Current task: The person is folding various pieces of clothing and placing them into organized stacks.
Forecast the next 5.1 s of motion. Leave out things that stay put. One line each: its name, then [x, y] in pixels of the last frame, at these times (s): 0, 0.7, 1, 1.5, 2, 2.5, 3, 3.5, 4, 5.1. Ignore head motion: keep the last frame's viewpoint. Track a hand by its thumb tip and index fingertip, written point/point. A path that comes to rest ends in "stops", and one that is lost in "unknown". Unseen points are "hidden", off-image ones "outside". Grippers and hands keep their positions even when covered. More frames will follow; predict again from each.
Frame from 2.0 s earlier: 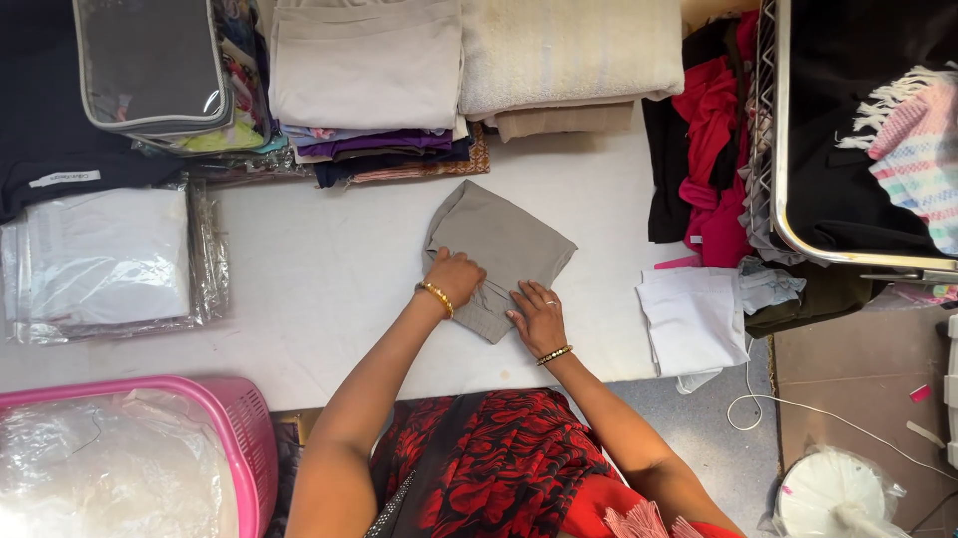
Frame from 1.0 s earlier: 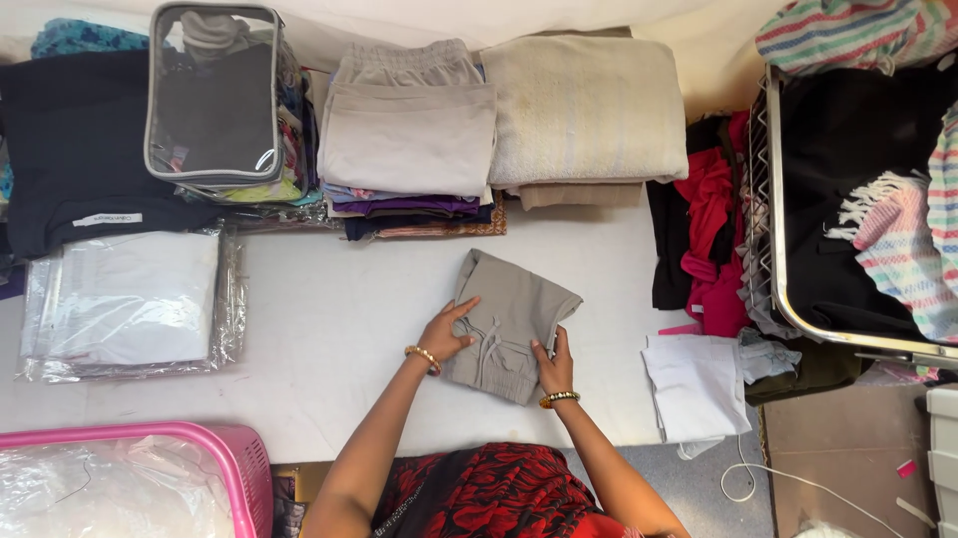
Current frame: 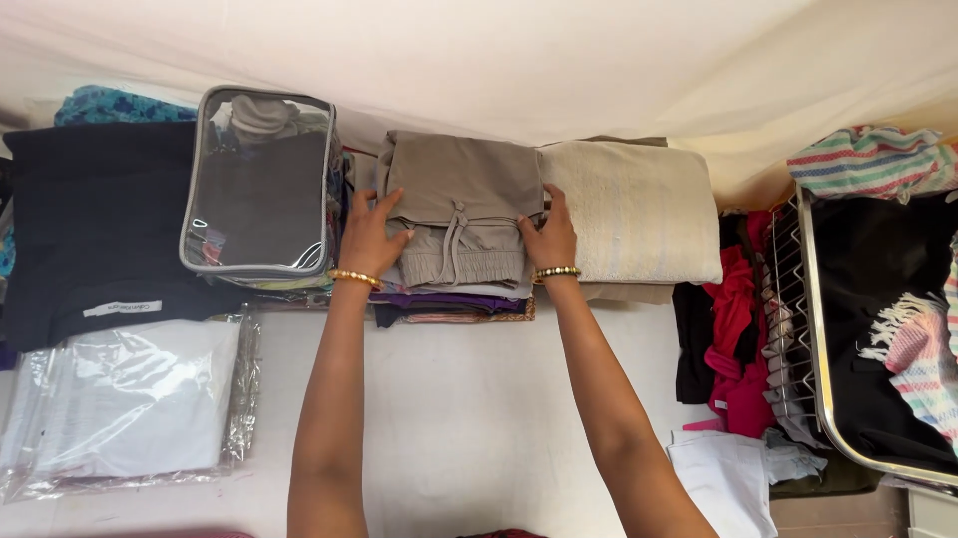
grey drawstring pants: [463, 206] [468, 218] [466, 229] [463, 220] [459, 237] stops
black trousers: [876, 396] [876, 396] [876, 396] [876, 396] [876, 396] [876, 396] [865, 406] outside [798, 509] [663, 445]
left hand: [414, 236]/[403, 183] [399, 222]/[431, 199] [395, 254]/[426, 230] [468, 216]/[456, 183] [447, 220]/[433, 182] [449, 375]/[448, 354] [564, 440]/[568, 421] [597, 482]/[599, 460] [439, 423]/[465, 398] [374, 418]/[379, 406]
right hand: [519, 217]/[542, 190] [546, 227]/[520, 202] [535, 256]/[511, 228] [450, 237]/[459, 192] [515, 272]/[515, 237] [823, 398]/[804, 359] [838, 392]/[841, 386] outside outside [779, 457]/[786, 451]

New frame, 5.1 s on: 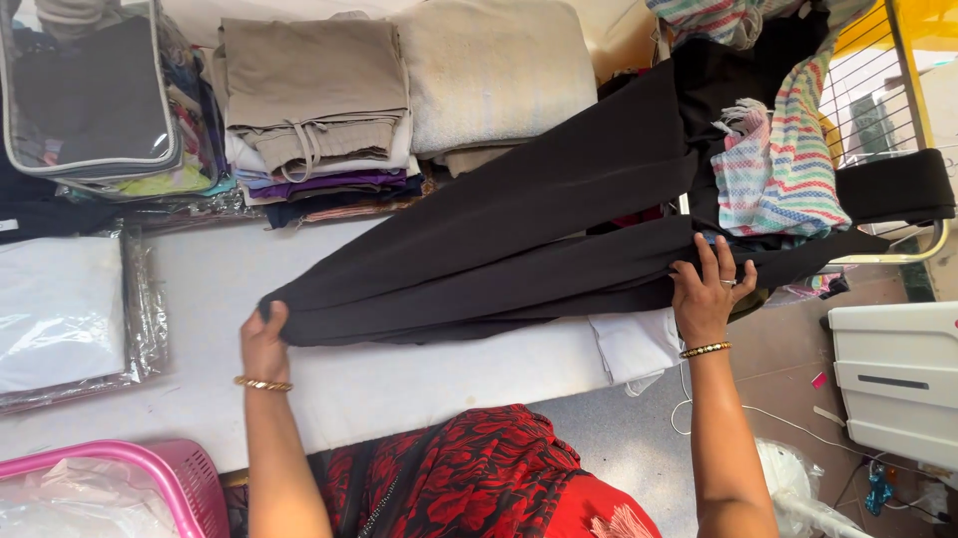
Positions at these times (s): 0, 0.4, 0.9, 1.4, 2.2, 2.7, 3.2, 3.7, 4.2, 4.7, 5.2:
black trousers: [524, 247] [421, 294] [396, 297] [404, 295] [423, 296] [428, 289] [404, 318] [416, 320] [457, 305] [464, 299] [388, 292]
left hand: [279, 301]/[288, 294] [158, 353]/[149, 349] [281, 374]/[244, 362] [295, 386]/[264, 376] [390, 362]/[350, 327] [340, 334]/[307, 316] [339, 395]/[307, 381] [348, 320]/[326, 308] [373, 324]/[345, 286] [358, 312]/[353, 296] [184, 330]/[155, 336]
right hand: [671, 272]/[673, 263] [512, 327]/[511, 321] [557, 324]/[562, 286] [535, 338]/[519, 324] [402, 350]/[377, 336] [447, 272]/[442, 256] [547, 251]/[543, 232] [409, 246]/[415, 230] [383, 339]/[368, 299] [423, 315]/[414, 277] [539, 250]/[535, 244]

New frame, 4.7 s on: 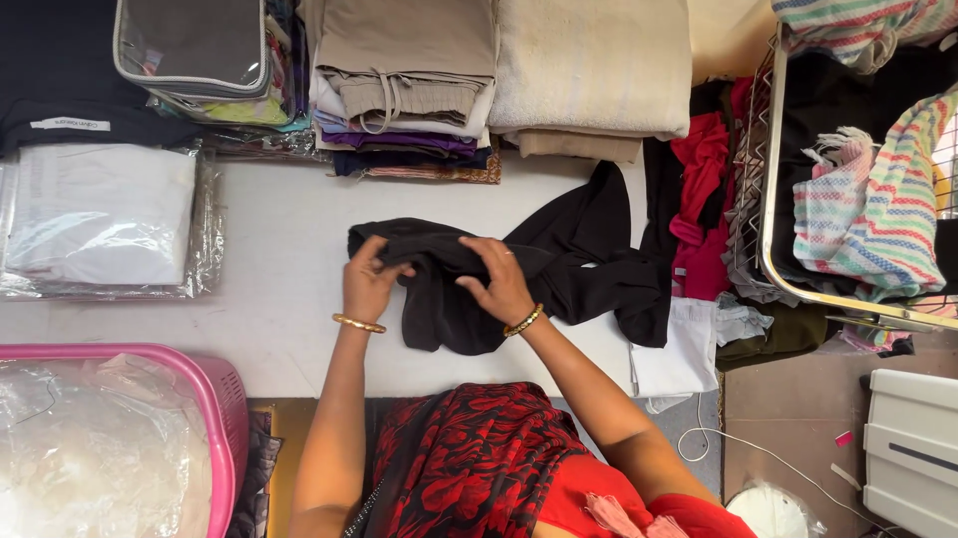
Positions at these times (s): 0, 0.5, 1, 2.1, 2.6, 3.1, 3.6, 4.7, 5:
black trousers: [516, 272] [441, 250] [434, 249] [438, 231] [422, 237] [427, 235] [426, 233] [410, 245] [411, 240]
left hand: [402, 265]/[400, 249] [238, 247]/[211, 246] [231, 273]/[198, 272] [242, 254]/[218, 246] [226, 272]/[198, 264] [204, 275]/[185, 268] [199, 273]/[179, 269] [177, 277]/[160, 272] [172, 272]/[153, 266]
right hand: [464, 281]/[465, 242] [588, 243]/[586, 235] [492, 294]/[516, 253] [559, 224]/[552, 184] [530, 253]/[526, 242] [662, 211]/[652, 217] [522, 278]/[517, 260] [535, 212]/[534, 204] [640, 212]/[645, 207]

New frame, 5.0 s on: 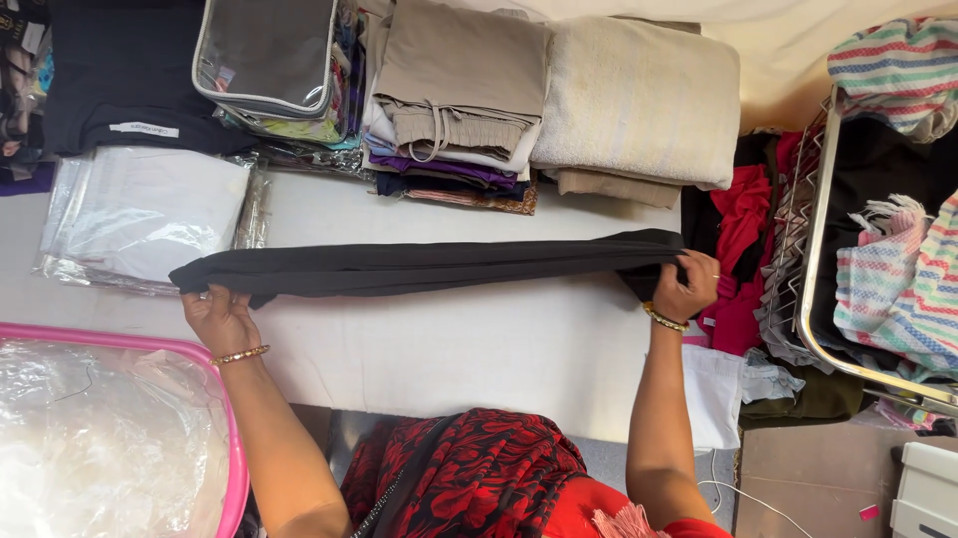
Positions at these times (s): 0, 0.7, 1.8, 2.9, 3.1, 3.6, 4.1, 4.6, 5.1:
black trousers: [442, 266] [471, 244] [472, 284] [410, 273] [410, 275] [413, 272] [483, 293] stops
left hand: [216, 277]/[199, 269] [229, 212]/[224, 226] [264, 311]/[273, 295] [369, 282]/[362, 270] [383, 294]/[361, 261] [373, 290]/[369, 261] [453, 310]/[441, 279] [469, 273]/[456, 251] [465, 254]/[451, 239]
right hand: [671, 259]/[677, 255] [721, 259]/[720, 246] [644, 335]/[645, 326] [498, 347]/[484, 330] [530, 324]/[531, 302] [528, 290]/[543, 276] [606, 311]/[624, 291] [501, 335]/[509, 303] [503, 340]/[512, 309]

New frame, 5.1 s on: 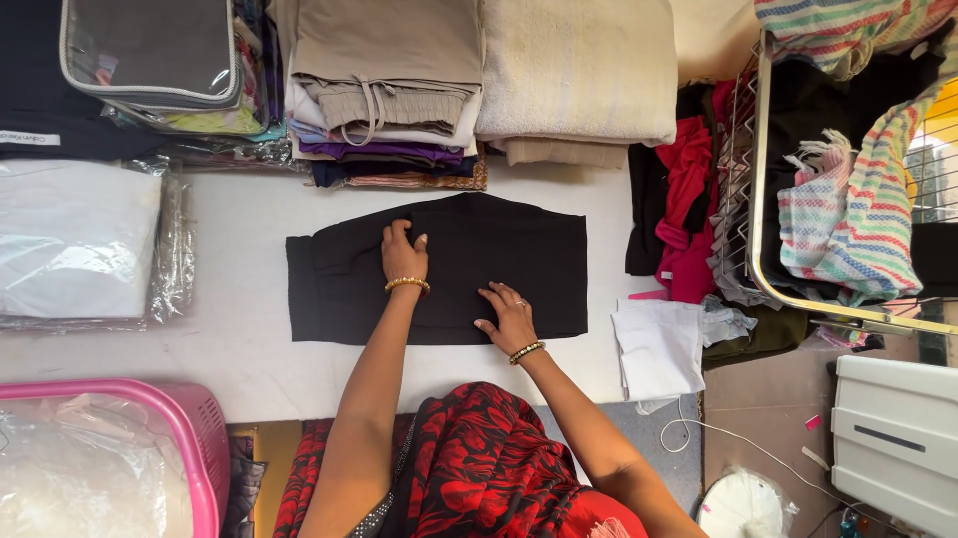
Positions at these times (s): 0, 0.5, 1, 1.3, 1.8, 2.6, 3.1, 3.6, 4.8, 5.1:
black trousers: [445, 272] [449, 273] [438, 271] [437, 272] [433, 272] [465, 265] stops
left hand: [425, 239]/[409, 225] [423, 279]/[420, 243] [382, 297]/[367, 245] [362, 295]/[351, 243] [360, 294]/[349, 254] [422, 305]/[410, 273] [431, 279]/[429, 246] [428, 268]/[417, 234] [454, 320]/[451, 286] [451, 321]/[447, 291]
right hand: [475, 324]/[481, 291] [472, 328]/[478, 295] [516, 299]/[533, 271] [543, 289]/[578, 265] [529, 291]/[546, 275] [567, 292]/[592, 252] [474, 302]/[484, 266] [531, 287]/[552, 261] [560, 303]/[596, 281] [552, 309]/[569, 273]

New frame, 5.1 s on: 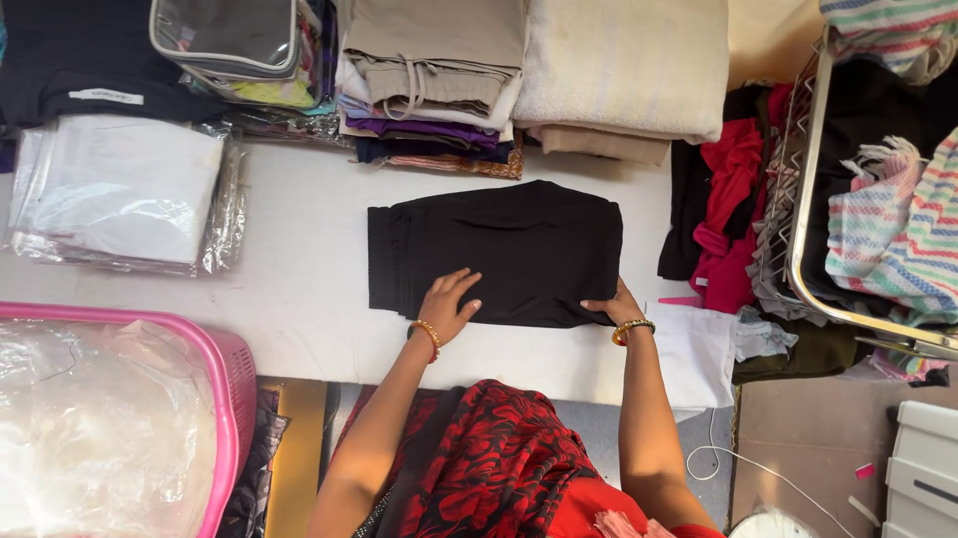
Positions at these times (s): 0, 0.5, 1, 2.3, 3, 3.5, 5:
black trousers: [498, 254] [500, 254] [448, 243] [440, 263] [430, 258] [439, 261] [465, 269]
left hand: [480, 306]/[478, 276] [545, 371]/[557, 332] [389, 256]/[422, 250] [508, 209]/[499, 203] [499, 237]/[511, 219] [479, 235]/[487, 216] [465, 304]/[461, 285]
right hand: [581, 307]/[603, 273] [599, 304]/[616, 276] [440, 303]/[436, 244] [507, 336]/[508, 326] [484, 310]/[495, 328] [503, 323]/[505, 340] [542, 294]/[546, 280]

